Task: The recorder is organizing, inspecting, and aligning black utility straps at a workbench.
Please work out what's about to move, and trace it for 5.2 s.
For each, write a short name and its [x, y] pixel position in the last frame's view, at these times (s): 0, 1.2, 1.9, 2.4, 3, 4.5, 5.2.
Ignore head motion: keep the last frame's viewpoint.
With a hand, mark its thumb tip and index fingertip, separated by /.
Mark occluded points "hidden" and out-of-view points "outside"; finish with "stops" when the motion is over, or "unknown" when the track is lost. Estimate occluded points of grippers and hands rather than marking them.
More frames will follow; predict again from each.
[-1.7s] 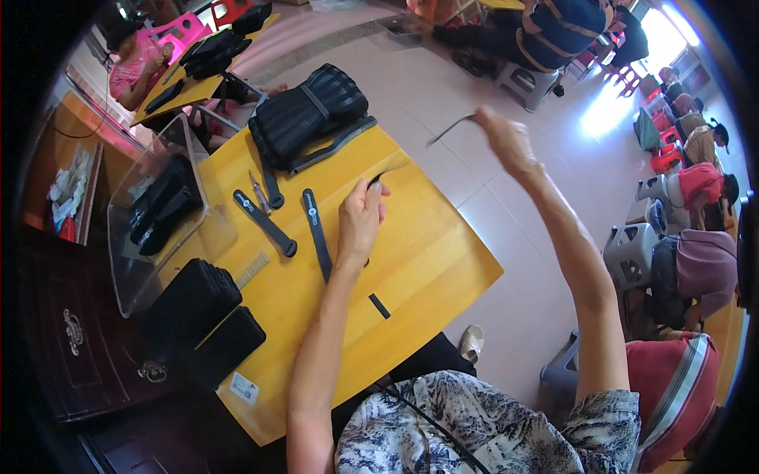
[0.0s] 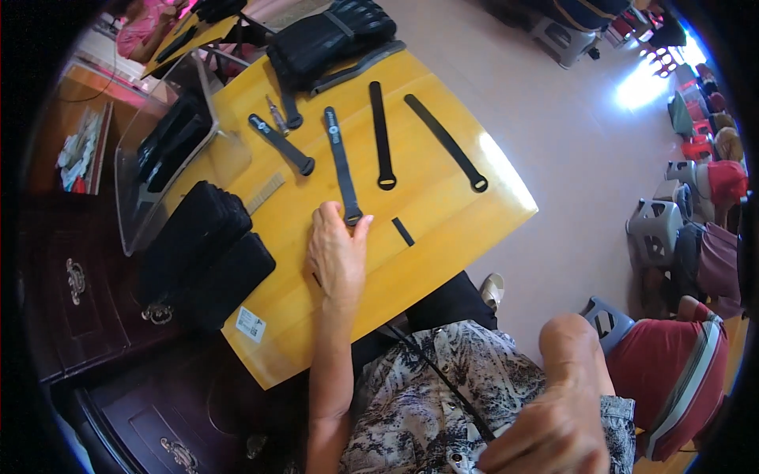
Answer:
black utility strap: [342, 167] [323, 184] [359, 209] [364, 241] [369, 241] [376, 235] [355, 249]
black utility strap: [342, 167] [323, 184] [359, 209] [364, 241] [369, 241] [376, 235] [355, 249]
left hand: [365, 214]/[339, 207] [360, 238]/[353, 239] [384, 269]/[384, 259] [405, 299]/[402, 289] [412, 299]/[409, 288] [410, 296]/[407, 287] [398, 304]/[393, 295]
right hand: outside [308, 183]/[303, 168] [405, 262]/[406, 251] [419, 294]/[420, 285] [425, 297]/[423, 287] [424, 295]/[430, 292] [412, 306]/[417, 302]

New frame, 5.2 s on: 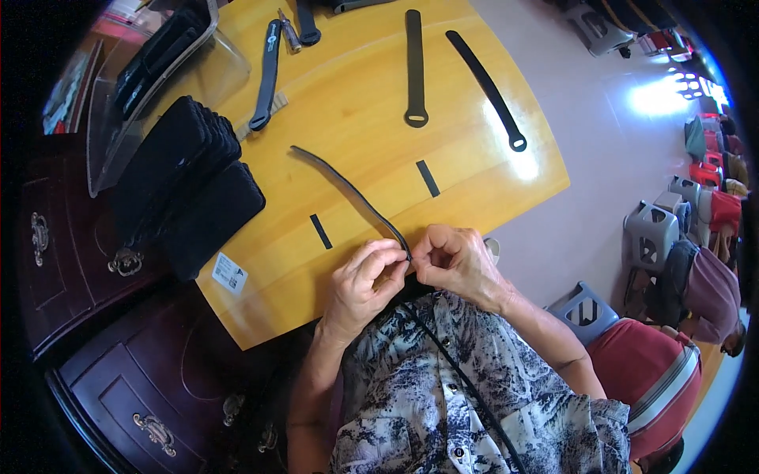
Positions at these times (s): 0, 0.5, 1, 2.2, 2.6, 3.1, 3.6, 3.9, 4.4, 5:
black utility strap: [358, 196] [384, 173] [390, 168] [370, 161] [358, 174] [367, 163] [368, 188] [348, 192] [367, 177] [353, 146]
black utility strap: [358, 196] [384, 173] [390, 168] [372, 160] [359, 173] [368, 162] [367, 186] [349, 190] [367, 175] [360, 143]
left hand: [403, 264]/[400, 253] [406, 264]/[401, 247] [390, 252]/[390, 244] [378, 250]/[378, 239] [382, 249]/[373, 246] [388, 235]/[381, 239] [361, 258]/[358, 264] [346, 241]/[344, 247] [365, 226]/[369, 228] [381, 237]/[385, 233]
right hand: [419, 267]/[425, 263] [405, 262]/[419, 261] [401, 256]/[418, 255] [392, 242]/[403, 239] [392, 245]/[398, 245] [395, 246]/[404, 246] [632, 199]/[557, 134] [599, 197]/[512, 113] [561, 296]/[523, 167] [402, 294]/[383, 189]

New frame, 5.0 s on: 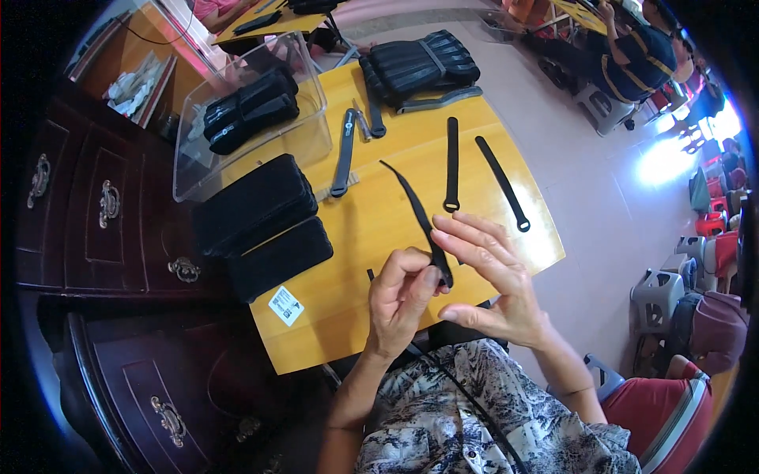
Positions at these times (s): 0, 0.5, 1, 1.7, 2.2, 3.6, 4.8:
black utility strap: [422, 216] [435, 219] [498, 230] [455, 258] [475, 231] [384, 189] [384, 189]
black utility strap: [422, 216] [436, 219] [520, 200] [478, 229] [511, 182] [455, 280] [412, 258]
left hand: [431, 272]/[431, 272] [473, 247]/[467, 251] [472, 282]/[465, 287] [452, 246]/[469, 236] [481, 239]/[485, 254] [420, 259]/[418, 240] [357, 278]/[355, 276]
right hand: [442, 305]/[438, 240] [493, 221]/[458, 218] [548, 153]/[513, 163] [475, 244]/[468, 227] [513, 177]/[480, 182] [461, 281]/[463, 295] [470, 233]/[473, 242]

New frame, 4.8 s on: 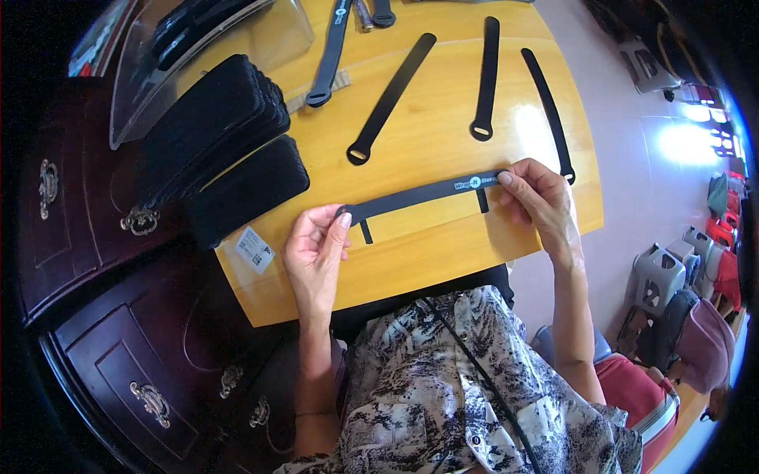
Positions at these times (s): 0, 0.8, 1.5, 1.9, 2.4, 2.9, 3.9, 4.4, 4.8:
black utility strap: [390, 97] [390, 97] [390, 97] [390, 97] [390, 97] [390, 97] [390, 97] [402, 89] [388, 137]
left hand: [344, 216]/[342, 211] [349, 209]/[340, 204] [348, 209]/[340, 205] [348, 208]/[339, 204] [352, 206]/[344, 203] [348, 208]/[345, 208] [393, 208]/[378, 171] [362, 157]/[359, 142] [327, 183]/[330, 175]
right hand: [504, 174]/[504, 185] [499, 168]/[505, 182] [496, 166]/[504, 179] [495, 167]/[501, 180] [496, 166]/[503, 179] [495, 163]/[511, 173] [467, 160]/[486, 168] [400, 139]/[389, 123] [425, 137]/[440, 128]

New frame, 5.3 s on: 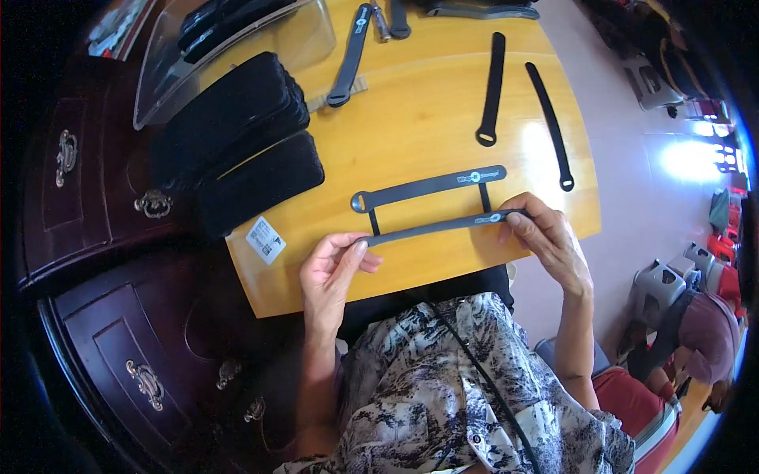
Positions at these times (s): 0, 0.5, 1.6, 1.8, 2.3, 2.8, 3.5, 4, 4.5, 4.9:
black utility strap: [436, 226] [433, 206] [433, 201] stops
left hand: [361, 245]/[365, 236] [355, 229]/[353, 221] [365, 222]/[355, 215] [365, 221]/[357, 214] [366, 219]/[357, 213] [364, 219]/[354, 212] [356, 221]/[344, 208] [355, 221]/[345, 210] unknown
right hand: [510, 216]/[507, 223] [514, 191]/[512, 198] [519, 188]/[523, 197] [520, 188]/[525, 197] [519, 186]/[522, 195] [514, 187]/[520, 196] [507, 189]/[512, 198] [505, 185]/[514, 195] [503, 184]/[512, 194] [505, 181]/[517, 189]

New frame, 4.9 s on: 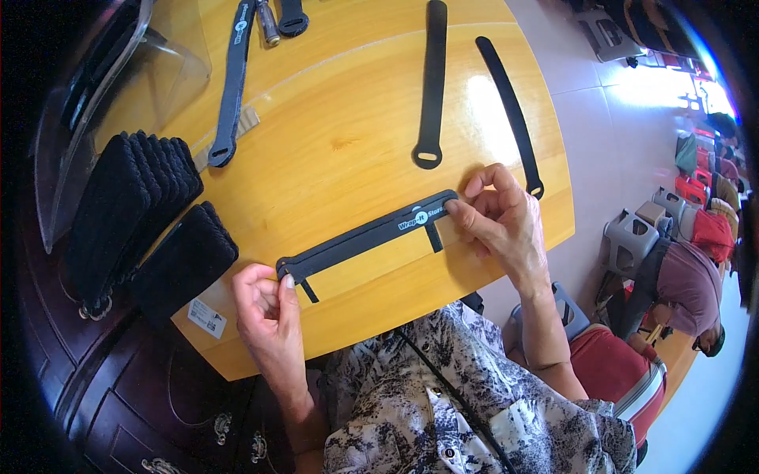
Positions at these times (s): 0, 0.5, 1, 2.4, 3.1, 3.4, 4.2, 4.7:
black utility strap: [433, 83] [433, 83] [433, 83] [392, 66] [381, 259] [381, 272] [371, 265] [366, 257]
left hand: [285, 280]/[273, 271] [288, 275]/[286, 272] [388, 279]/[378, 224] [397, 134]/[391, 134] [300, 300]/[305, 292] [311, 308]/[312, 292] [301, 290]/[290, 281] [298, 282]/[289, 276]
right hand: [456, 201]/[471, 207] [455, 197]/[472, 204] [395, 217]/[427, 213] [483, 210]/[490, 215] [422, 231]/[406, 228] [457, 251]/[464, 253] [475, 233]/[476, 234] [474, 221]/[476, 226]

